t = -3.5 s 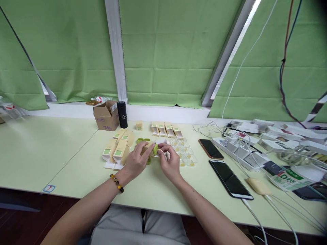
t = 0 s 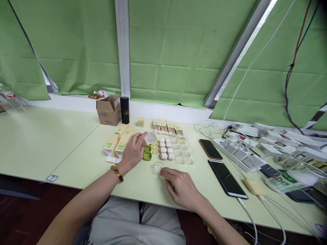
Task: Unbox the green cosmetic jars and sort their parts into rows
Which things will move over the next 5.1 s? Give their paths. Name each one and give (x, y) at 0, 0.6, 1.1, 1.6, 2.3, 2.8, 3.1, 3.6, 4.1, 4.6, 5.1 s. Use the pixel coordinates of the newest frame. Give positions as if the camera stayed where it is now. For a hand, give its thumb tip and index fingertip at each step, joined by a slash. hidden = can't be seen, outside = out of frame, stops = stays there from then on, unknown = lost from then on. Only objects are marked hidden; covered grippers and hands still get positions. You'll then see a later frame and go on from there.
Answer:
pale yellow carton with green label: (148, 138) (146, 138) (142, 138) (146, 136) (154, 136) (151, 138) (150, 137) (154, 136) (152, 138) (154, 138) (155, 137)
green jar lid: (163, 160) (160, 162) (158, 167) stops
small cream loop handle: hidden (159, 157) (157, 162) (159, 164) stops
left hand: (142, 145)/(147, 132) (145, 144)/(144, 131) (142, 138)/(139, 131) (140, 137)/(143, 137) (150, 146)/(148, 135) (149, 146)/(147, 137) (147, 149)/(145, 136) (148, 145)/(148, 135) (148, 147)/(146, 138) (147, 148)/(148, 136) (146, 144)/(148, 136)
right hand: (169, 182)/(159, 179) (160, 158)/(157, 158) (158, 162)/(155, 162) (157, 142)/(153, 140) (155, 141)/(155, 140) (151, 143)/(153, 140) (151, 140)/(151, 140) (154, 141)/(153, 141) (151, 144)/(153, 141) (157, 140)/(156, 142) (157, 140)/(155, 142)

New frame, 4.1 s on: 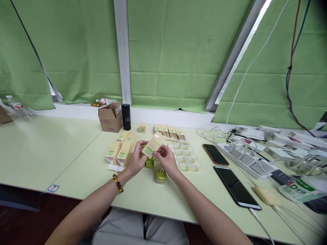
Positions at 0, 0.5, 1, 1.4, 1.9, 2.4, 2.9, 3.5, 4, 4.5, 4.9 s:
pale yellow carton with green label: (153, 144) (155, 144) (156, 143) (156, 145) (157, 147) (155, 154) (158, 158) (160, 143) (146, 126) (152, 130) (152, 131)
left hand: (149, 154)/(148, 144) (149, 155)/(150, 142) (148, 150)/(149, 142) (151, 150)/(147, 140) (149, 148)/(148, 143) (145, 152)/(145, 155) (147, 157)/(149, 158) (153, 148)/(152, 151) (144, 127)/(141, 133) (151, 129)/(146, 132) (150, 139)/(151, 139)
right hand: (153, 151)/(155, 148) (159, 146)/(157, 148) (159, 146)/(157, 148) (160, 145)/(156, 150) (160, 146)/(159, 146) (160, 153)/(160, 145) (165, 155)/(165, 147) (163, 149)/(161, 147) (171, 146)/(168, 145) stops

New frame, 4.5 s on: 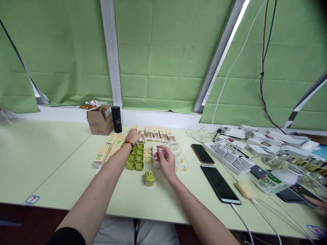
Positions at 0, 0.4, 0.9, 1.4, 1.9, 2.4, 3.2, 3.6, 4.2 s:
green jar lid: (150, 176) (150, 176) (150, 176) (149, 176) (150, 168) (148, 152) (157, 151) (153, 150) (140, 150)
clear plastic jar base: (150, 182) (150, 182) (150, 182) (149, 182) (150, 175) (151, 157) (157, 147) (155, 156) (144, 150)
white rounded jar insert: hidden hidden hidden hidden hidden hidden (157, 147) (151, 148) (143, 150)
small cream loop handle: (151, 174) (151, 174) (151, 174) (150, 173) (151, 164) hidden hidden hidden hidden
left hand: (141, 131)/(137, 134) (141, 141)/(141, 141) unknown
right hand: (159, 148)/(157, 148) (158, 148)/(156, 148) (159, 148)/(157, 148) (163, 146)/(161, 146) (161, 151)/(158, 149) (147, 161)/(153, 150) (163, 149)/(156, 150) (152, 157)/(159, 149) (155, 159)/(159, 149)

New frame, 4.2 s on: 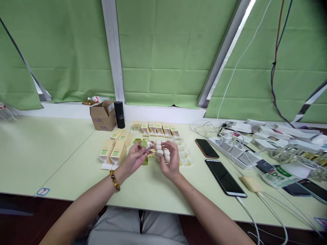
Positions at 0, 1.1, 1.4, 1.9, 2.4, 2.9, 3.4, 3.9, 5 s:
green jar lid: (145, 144) (158, 148) (170, 143) (176, 142) (171, 143) (165, 147) (152, 148) (143, 146) (144, 147)
clear plastic jar base: (149, 144) (149, 151) (146, 149) (142, 143) (158, 173) (157, 171) (157, 171) (162, 172) (189, 172)
white rounded jar insert: (148, 144) (154, 149) (165, 144) (171, 142) (166, 145) (161, 149) (152, 153) (147, 146) (148, 147)
left hand: (147, 148)/(146, 142) (150, 157)/(151, 145) (150, 154)/(148, 143) (137, 138)/(142, 143) (163, 178)/(159, 170) (162, 173)/(158, 157) (152, 151)/(151, 146) (146, 144)/(141, 144) (146, 143)/(143, 148)
right hand: (160, 154)/(164, 144) (164, 147)/(165, 149) (173, 142)/(174, 143) (175, 143)/(178, 143) (172, 142)/(174, 144) (167, 144)/(168, 147) (160, 147)/(159, 148) (172, 178)/(168, 180) (156, 157)/(154, 149)

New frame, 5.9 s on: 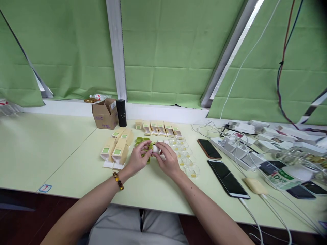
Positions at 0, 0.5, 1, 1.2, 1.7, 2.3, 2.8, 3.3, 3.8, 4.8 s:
green jar lid: (151, 146) (151, 142) (150, 147) (151, 148) (150, 149) (152, 148) (151, 148) (140, 147) stops
white rounded jar insert: (155, 148) (147, 141) (154, 147) (154, 149) (154, 148) (156, 147) (159, 144) (167, 141) (170, 153) (170, 158)
left hand: (153, 150)/(152, 142) (145, 142)/(147, 137) (152, 150)/(152, 141) (152, 152)/(153, 142) (151, 151)/(154, 143) (154, 152)/(154, 142) (152, 152)/(152, 143) (147, 145)/(143, 137) (148, 147)/(145, 137) (149, 148)/(146, 139)
right hand: (155, 152)/(155, 144) (157, 153)/(159, 142) (157, 153)/(154, 142) (157, 153)/(153, 144) (156, 153)/(152, 143) (157, 151)/(156, 143) (161, 145)/(159, 142) (165, 144)/(167, 136) (173, 158)/(169, 151) (176, 159)/(171, 153)

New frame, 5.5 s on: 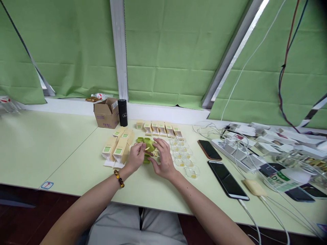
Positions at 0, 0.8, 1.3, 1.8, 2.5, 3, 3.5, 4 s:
green jar lid: (150, 146) (158, 149) (156, 150) (156, 151) (155, 149) (153, 148) (153, 151) (153, 152)
left hand: (146, 144)/(148, 153) (152, 150)/(154, 146) (150, 149)/(152, 149) (150, 150)/(152, 151) (155, 153)/(155, 141) (154, 153)/(153, 142) (151, 154)/(157, 146) (150, 153)/(157, 147)
right hand: (151, 157)/(153, 144) (157, 154)/(157, 144) (156, 155)/(156, 144) (156, 155)/(155, 145) (159, 154)/(158, 141) (161, 152)/(158, 144) (159, 153)/(153, 150) (160, 152)/(155, 152)

